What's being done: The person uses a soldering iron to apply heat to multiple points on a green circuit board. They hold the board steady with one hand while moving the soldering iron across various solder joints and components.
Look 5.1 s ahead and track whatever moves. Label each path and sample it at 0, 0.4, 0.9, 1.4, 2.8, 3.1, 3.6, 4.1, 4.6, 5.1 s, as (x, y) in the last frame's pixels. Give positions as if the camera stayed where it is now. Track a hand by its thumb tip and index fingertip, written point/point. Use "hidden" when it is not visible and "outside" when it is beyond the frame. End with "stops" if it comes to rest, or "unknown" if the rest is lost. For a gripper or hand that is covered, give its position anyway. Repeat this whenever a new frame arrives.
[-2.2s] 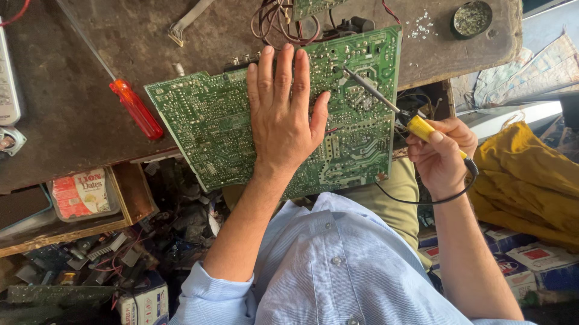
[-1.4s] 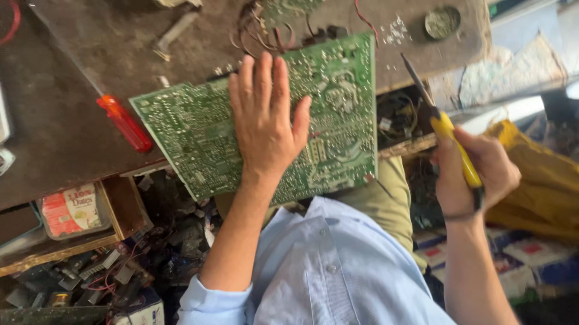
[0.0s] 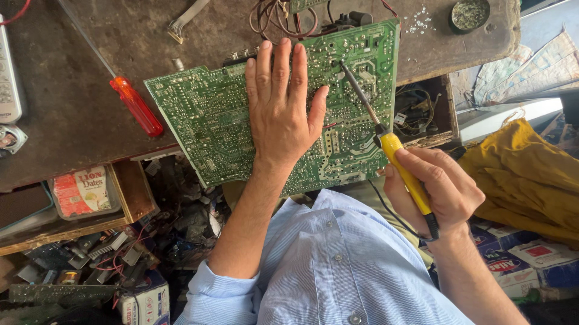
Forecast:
yellow-handled soldering iron: (390, 144) (393, 142) (411, 131) (415, 120) (461, 126) (458, 128) (461, 132) (462, 132) (439, 142) (414, 134)
left hand: (326, 88)/(300, 47) (326, 87)/(300, 46) (326, 88)/(299, 47) (324, 88)/(298, 47) (322, 87)/(295, 46) (369, 132)/(349, 86) outside unknown
right hand: (395, 162)/(401, 149) (398, 159)/(408, 148) (428, 144)/(430, 140) (435, 116)/(425, 109) (475, 134)/(478, 138) (466, 139)/(472, 141) (471, 145)/(479, 148) (471, 147)/(478, 147) (453, 156)/(457, 152) (430, 146)/(431, 142)

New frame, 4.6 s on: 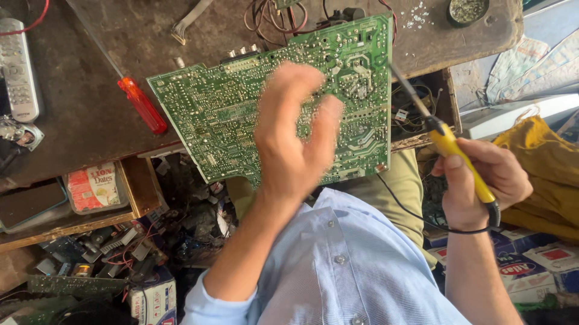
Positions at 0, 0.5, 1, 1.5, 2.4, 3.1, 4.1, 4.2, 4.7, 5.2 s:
yellow-handled soldering iron: (441, 138) (416, 130) (422, 127) (434, 109) (441, 89) (441, 89) (549, 131) (478, 108) (401, 149) (391, 142)
left hand: (338, 110)/(324, 82) (308, 86)/(274, 51) unknown
right hand: (456, 152)/(461, 148) (432, 142)/(434, 138) (440, 137)/(442, 133) (454, 118)/(455, 113) (465, 84)/(458, 90) (463, 82)/(456, 86) (531, 131)/(524, 127) (508, 118)/(507, 120) (411, 162)/(421, 156) (395, 158)/(402, 150)

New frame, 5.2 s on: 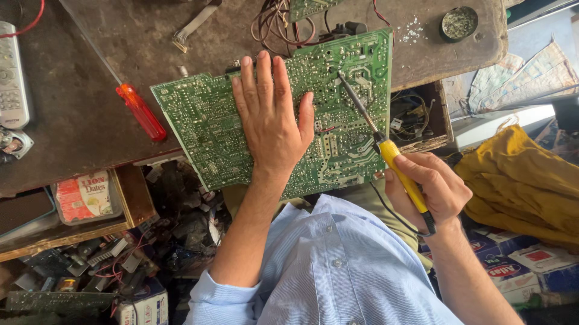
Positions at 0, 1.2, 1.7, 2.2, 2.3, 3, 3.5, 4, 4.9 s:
yellow-handled soldering iron: (388, 150) (392, 147) (414, 136) (431, 111) (432, 110) (431, 111) (431, 110) (453, 130) (497, 85)
right hand: (392, 165)/(399, 158) (403, 161)/(409, 156) (431, 145)/(429, 142) (454, 110)/(448, 113) (455, 109)/(449, 114) (454, 112)/(454, 118) (455, 109)/(450, 116) (480, 142)/(482, 137) (514, 96)/(518, 97)

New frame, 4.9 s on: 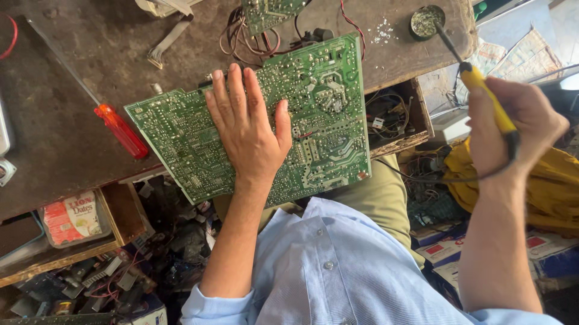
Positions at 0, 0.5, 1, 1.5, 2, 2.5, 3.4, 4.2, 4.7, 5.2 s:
yellow-handled soldering iron: (471, 79) (447, 118) (385, 151) (381, 143) (397, 130) (412, 99) (383, 143) (368, 154) stops
right hand: (488, 89)/(493, 89) (455, 135)/(464, 137) (396, 161)/(405, 156) (392, 153)/(401, 148) (416, 135)/(413, 137) (431, 94)/(427, 97) (403, 153)/(402, 148) (371, 166)/(378, 161) (368, 166)/(374, 160) (374, 164)/(381, 160)

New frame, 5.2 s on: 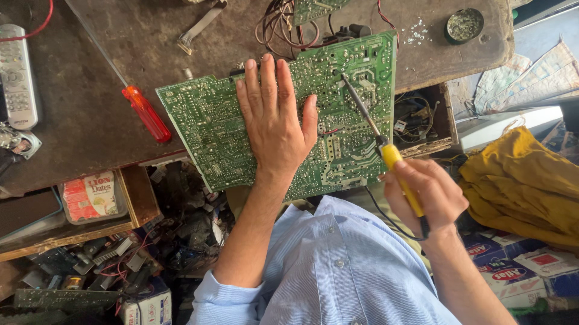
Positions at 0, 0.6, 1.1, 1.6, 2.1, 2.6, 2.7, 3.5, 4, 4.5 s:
yellow-handled soldering iron: (390, 153) (471, 119) (437, 148) (429, 158) (423, 140) (424, 127) (427, 125) (425, 127) (427, 124) (422, 139)
left hand: (313, 96)/(280, 61) (312, 94)/(280, 58) (310, 95)/(278, 61) (309, 96)/(277, 61) (309, 95)/(277, 61) (299, 96)/(276, 62) (292, 98)/(274, 61) (298, 97)/(275, 62) stops
right hand: (394, 167)/(402, 163) (498, 135)/(501, 129) (457, 154)/(456, 154) (445, 166)/(446, 164) (438, 151)/(440, 152) (444, 138)/(441, 135) (447, 135)/(444, 131) (440, 139)/(443, 129) (444, 135)/(444, 126) (435, 151)/(439, 145)

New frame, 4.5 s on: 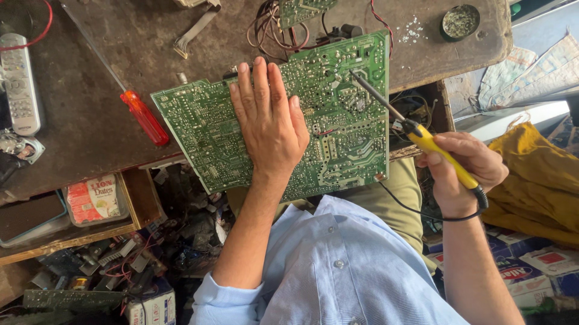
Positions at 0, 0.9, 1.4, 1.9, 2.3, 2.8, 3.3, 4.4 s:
yellow-handled soldering iron: (421, 137) (409, 131) (410, 132) (407, 127) (402, 134) (392, 140) (389, 140) (397, 134)
right hand: (434, 149)/(438, 144) (423, 145)/(427, 136) (425, 143)/(425, 134) (424, 135)/(418, 126) (414, 145)/(417, 140) (397, 155)/(406, 146) (393, 159)/(402, 146) (413, 139)/(407, 130)

